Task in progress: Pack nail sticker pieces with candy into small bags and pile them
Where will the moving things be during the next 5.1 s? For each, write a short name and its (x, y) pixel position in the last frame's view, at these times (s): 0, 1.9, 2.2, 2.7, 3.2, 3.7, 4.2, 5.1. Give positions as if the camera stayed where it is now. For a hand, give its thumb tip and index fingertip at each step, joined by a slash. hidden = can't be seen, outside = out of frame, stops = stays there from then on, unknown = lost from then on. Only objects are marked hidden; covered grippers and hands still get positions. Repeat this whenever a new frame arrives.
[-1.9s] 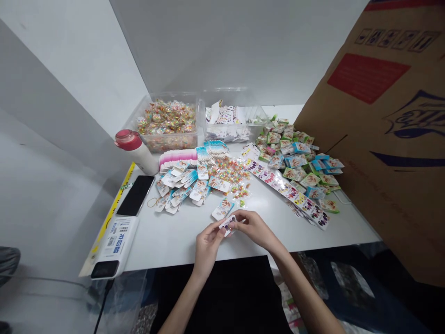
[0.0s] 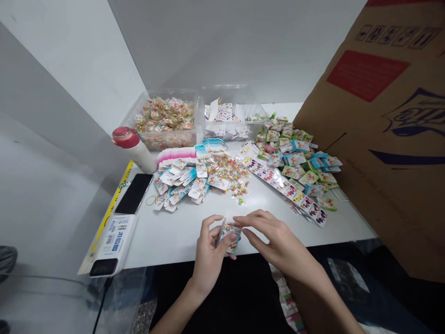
small white and blue bag: (230, 237) hidden (333, 163) stops
nail sticker strip: (287, 189) (287, 189) (283, 184) (292, 185) (249, 229) (231, 256) (232, 270) (220, 223)
left hand: (234, 233)/(224, 217) (224, 221)/(220, 209) (225, 224)/(224, 214) (226, 224)/(228, 218) (239, 222)/(232, 200) (227, 222)/(228, 228) (221, 221)/(222, 223) (220, 221)/(221, 212)

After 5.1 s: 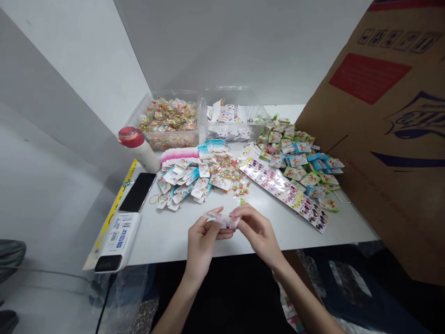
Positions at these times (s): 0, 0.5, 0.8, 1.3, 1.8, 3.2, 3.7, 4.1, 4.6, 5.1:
nail sticker strip: (223, 221) (229, 201) (231, 226) (229, 249) (232, 254) (224, 241) (228, 219) (221, 222) stops
left hand: (223, 219)/(223, 211) (223, 221)/(229, 213) (224, 226)/(230, 222) (230, 223)/(224, 207) (222, 219)/(213, 223) (214, 219)/(220, 214) (218, 224)/(227, 217) (219, 222)/(223, 217) (219, 219)/(220, 215) (217, 217)/(218, 219)
right hand: (236, 220)/(232, 217) (242, 216)/(236, 211) (241, 232)/(235, 227) (237, 225)/(234, 215) (239, 233)/(224, 232) (235, 240)/(225, 224) (232, 223)/(238, 206) (230, 220)/(226, 215) (238, 211)/(227, 206) (224, 174)/(223, 171)

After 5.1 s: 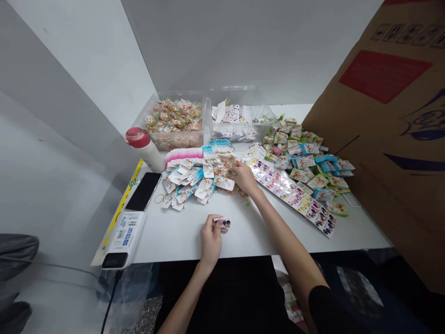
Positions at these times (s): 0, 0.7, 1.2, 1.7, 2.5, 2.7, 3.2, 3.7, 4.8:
nail sticker strip: (222, 224) (220, 218) (250, 209) (257, 205) (238, 225) hidden hidden hidden hidden
small wrapped candy: (232, 170) (225, 213) (255, 210) (261, 206) hidden hidden hidden hidden hidden
small white and blue bag: (225, 184) (225, 184) (227, 184) (240, 211) (239, 237) (238, 237) (233, 237) (235, 241) (329, 154)
left hand: (221, 218)/(222, 220) (221, 216)/(222, 217) (221, 196)/(231, 181) (238, 200)/(243, 209) (245, 229)/(246, 228) (239, 232)/(231, 217) (238, 234)/(236, 231) (240, 239)/(232, 233) (227, 220)/(226, 212)
right hand: (228, 175)/(228, 172) (228, 211)/(232, 212) (255, 207)/(254, 203) (264, 202)/(261, 196) (244, 226)/(238, 228) (246, 231)/(236, 231) (240, 231)/(241, 230) (238, 233)/(244, 233) (322, 162)/(330, 154)

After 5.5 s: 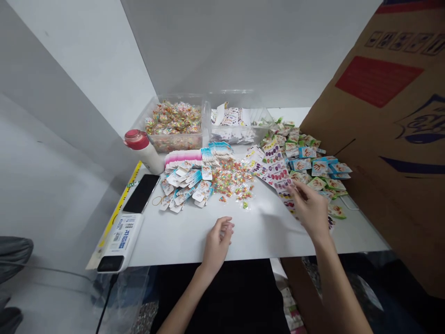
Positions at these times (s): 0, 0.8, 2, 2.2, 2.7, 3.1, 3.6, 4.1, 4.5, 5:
nail sticker strip: (285, 181) (286, 163) (238, 265) (231, 261) (231, 201) (222, 235) (225, 235) (230, 219) (225, 221) (220, 221)
left hand: (231, 225)/(233, 221) (238, 221)/(240, 216) (221, 213)/(233, 215) (226, 218)/(229, 216) (229, 220)/(234, 212) (217, 215)/(222, 207) (216, 215)/(221, 209) (222, 221)/(230, 216) (225, 220)/(222, 208) (220, 217)/(219, 212)
right hand: (288, 189)/(287, 185) (292, 169)/(296, 160) (240, 217)/(233, 218) (240, 227)/(226, 218) (232, 214)/(232, 208) (238, 229)/(223, 221) (232, 238)/(224, 220) (232, 221)/(234, 208) (239, 220)/(227, 217) (231, 196)/(224, 194)

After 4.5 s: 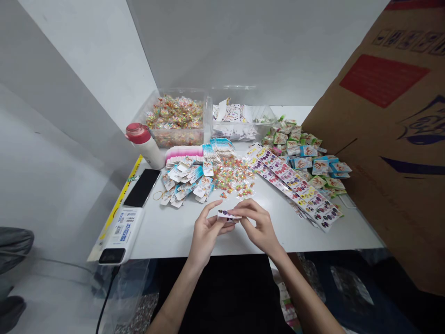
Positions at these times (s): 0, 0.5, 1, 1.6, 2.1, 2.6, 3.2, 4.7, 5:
nail sticker strip: (229, 215) (222, 216) (220, 213) (219, 212) (225, 217) (242, 208) (248, 208) (244, 226) (244, 226)
small wrapped candy: hidden hidden (235, 174) (238, 176) (229, 216) (244, 210) (252, 211) (245, 232) (245, 229)
small white and blue bag: (202, 187) (202, 187) (202, 187) (202, 187) (202, 187) (203, 186) (214, 207) (240, 241) (240, 241)
left hand: (228, 215)/(224, 203) (221, 212)/(220, 208) (218, 211)/(218, 209) (217, 210)/(216, 208) (225, 217)/(227, 213) (204, 187)/(215, 188) (210, 197)/(225, 201) (245, 238)/(248, 240) (246, 236)/(249, 234)
right hand: (241, 216)/(229, 212) (233, 193)/(225, 190) (234, 175)/(232, 176) (235, 180)/(234, 177) (230, 213)/(228, 213) (247, 206)/(247, 208) (255, 206)/(253, 206) (244, 226)/(242, 221) (245, 223)/(242, 218)

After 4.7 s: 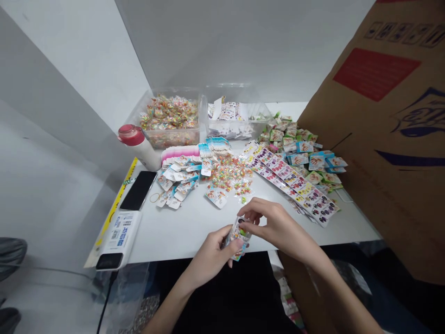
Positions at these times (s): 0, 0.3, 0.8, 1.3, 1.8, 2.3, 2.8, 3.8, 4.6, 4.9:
small white and blue bag: (238, 240) (238, 241) (239, 240) (236, 238) (236, 243) (233, 244) (232, 243) (318, 147) stops
nail sticker strip: hidden hidden hidden hidden (292, 180) (292, 180) (292, 180) (289, 175) (269, 190) (238, 213)
left hand: (243, 237)/(246, 239) (244, 236)/(247, 233) (245, 236)/(248, 235) (240, 234)/(230, 213) (238, 239)/(236, 224) (237, 238)/(232, 234) (238, 238)/(229, 226) (225, 217)/(222, 207) (243, 221)/(247, 214) (238, 219)/(240, 222)
right hand: (242, 225)/(239, 220) (242, 222)/(239, 217) (240, 227)/(243, 224) (245, 230)/(239, 233) (249, 231)/(242, 226) (240, 233)/(241, 236) (237, 235)/(243, 237) (292, 173)/(297, 172) (275, 187)/(279, 198) (245, 217)/(247, 205)

